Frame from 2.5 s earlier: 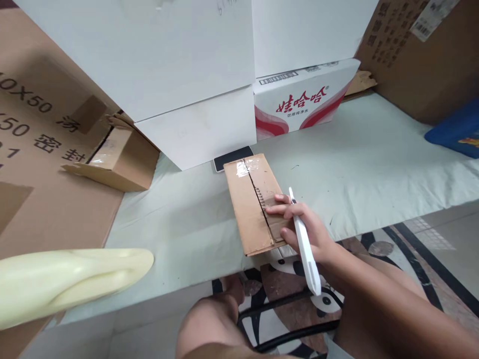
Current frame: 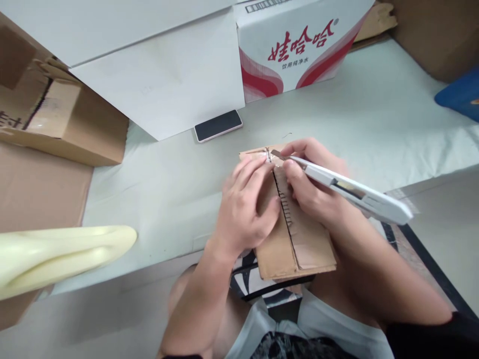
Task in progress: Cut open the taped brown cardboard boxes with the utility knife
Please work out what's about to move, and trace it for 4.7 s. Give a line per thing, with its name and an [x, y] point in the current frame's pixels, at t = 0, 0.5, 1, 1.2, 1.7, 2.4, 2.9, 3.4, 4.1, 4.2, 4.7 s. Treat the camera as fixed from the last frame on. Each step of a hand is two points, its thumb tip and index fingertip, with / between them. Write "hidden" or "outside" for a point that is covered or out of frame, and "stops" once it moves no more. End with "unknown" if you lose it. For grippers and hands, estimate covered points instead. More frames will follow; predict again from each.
white utility knife: [346, 187] [330, 189] [328, 193] [325, 191] [323, 192] [318, 191] [314, 191] [318, 192] [319, 195] [320, 196] [315, 197]
left hand: [278, 197]/[277, 167] [269, 196]/[267, 168] [265, 199]/[267, 176] [262, 197]/[266, 168] [252, 198]/[266, 171] [255, 199]/[265, 172] [254, 199]/[265, 173] [254, 199]/[265, 174] [256, 200]/[266, 177] stops
right hand: [280, 160]/[282, 162] [278, 168]/[272, 164] [273, 175]/[275, 169] [272, 174]/[273, 169] [271, 175]/[274, 171] [272, 174]/[273, 172] [269, 174]/[273, 173] [272, 175]/[275, 172] [275, 177]/[278, 177] [274, 177]/[279, 177] [272, 180]/[275, 179]

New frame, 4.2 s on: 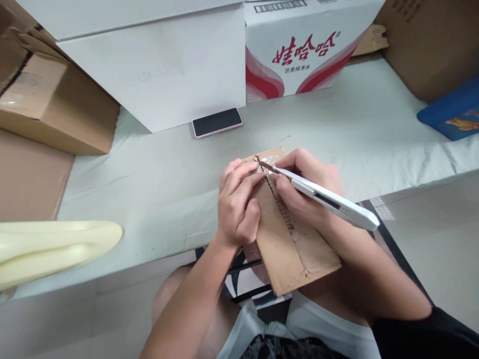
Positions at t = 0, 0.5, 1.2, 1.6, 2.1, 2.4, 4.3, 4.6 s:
small taped brown cardboard box: [289, 223] [289, 223] [289, 224] [288, 224] [288, 224] [287, 223] [246, 174] [248, 175]
white utility knife: [322, 196] [316, 198] [323, 202] [325, 202] [329, 205] [337, 207] [314, 172] [313, 170]
left hand: [258, 198]/[268, 176] [259, 198]/[269, 177] [259, 199]/[264, 177] [259, 199]/[264, 177] [258, 199]/[263, 180] [258, 199]/[262, 185] [196, 174]/[209, 162] [232, 222]/[226, 172]
right hand: [277, 176]/[282, 177] [274, 179]/[277, 178] [281, 182]/[281, 182] [281, 183]/[283, 183] [282, 188]/[284, 186] [284, 190]/[287, 191] [293, 160]/[290, 159] [294, 154]/[295, 157]

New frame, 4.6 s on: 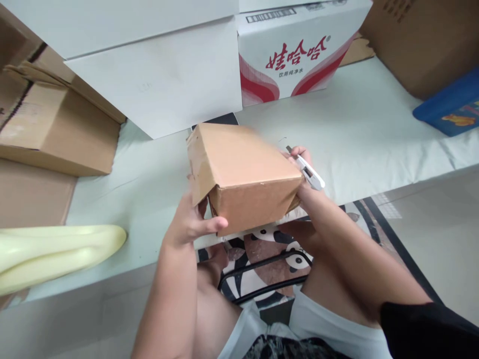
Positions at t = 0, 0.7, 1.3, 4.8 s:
small taped brown cardboard box: [244, 177] [230, 146] [237, 147] hidden
white utility knife: [307, 171] [302, 170] [298, 170] [327, 158]
left hand: [228, 222]/[222, 174] [211, 177]/[198, 170] [217, 179]/[201, 178] unknown

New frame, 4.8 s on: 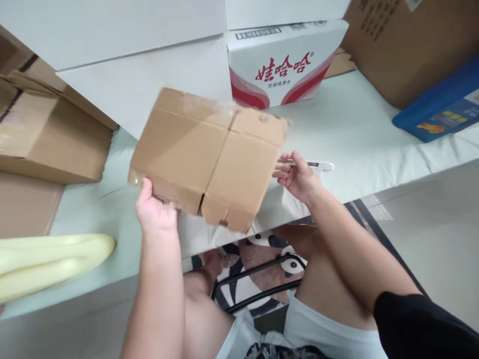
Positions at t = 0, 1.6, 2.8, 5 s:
white utility knife: [313, 165] [387, 98] [48, 148] [277, 214]
brown cardboard box with torn, taped flaps: [46, 135] [46, 135] [26, 162] [191, 183]
right hand: [287, 151]/[283, 160] [357, 102]/[359, 99] [59, 171]/[51, 162] [248, 199]/[253, 167]

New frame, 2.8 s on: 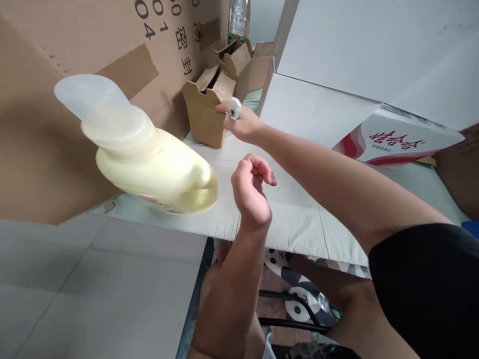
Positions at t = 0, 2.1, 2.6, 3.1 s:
white utility knife: [235, 108] [455, 240] [425, 240] [473, 248]
brown cardboard box with torn, taped flaps: [210, 108] [353, 186] [346, 185] [343, 197]
left hand: [243, 154]/[268, 177] [310, 166]/[297, 153] [301, 157]/[290, 171] [318, 169]/[314, 154]
right hand: [229, 125]/[221, 116] [391, 221]/[405, 200] [367, 218]/[363, 192] [390, 228]/[387, 216]

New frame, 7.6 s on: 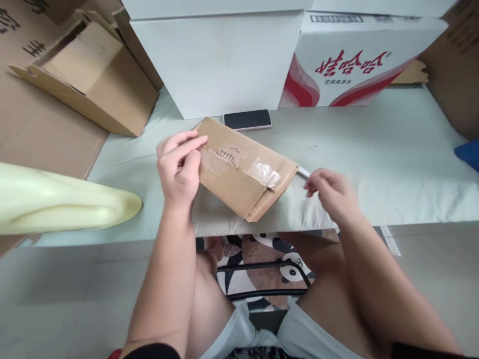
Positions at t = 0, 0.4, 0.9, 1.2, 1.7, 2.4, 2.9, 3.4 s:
white utility knife: [305, 174] [325, 179] [325, 179] [325, 179] [325, 179] [321, 149] [431, 182] hidden
brown cardboard box with torn, taped flaps: [241, 168] [231, 120] [258, 143] [272, 159] [266, 171] [273, 176] [296, 196] [294, 196]
left hand: [192, 151]/[205, 140] [161, 135]/[203, 156] [224, 154]/[244, 168] [243, 166]/[252, 167] [241, 173]/[255, 163] [252, 181]/[267, 170] [282, 214]/[293, 195] [280, 211]/[291, 194]
right hand: [299, 185]/[294, 188] [287, 213]/[283, 170] [291, 203]/[275, 188] [296, 208]/[282, 188] [288, 209]/[274, 205] [319, 163]/[318, 159] [397, 168]/[398, 189] unknown

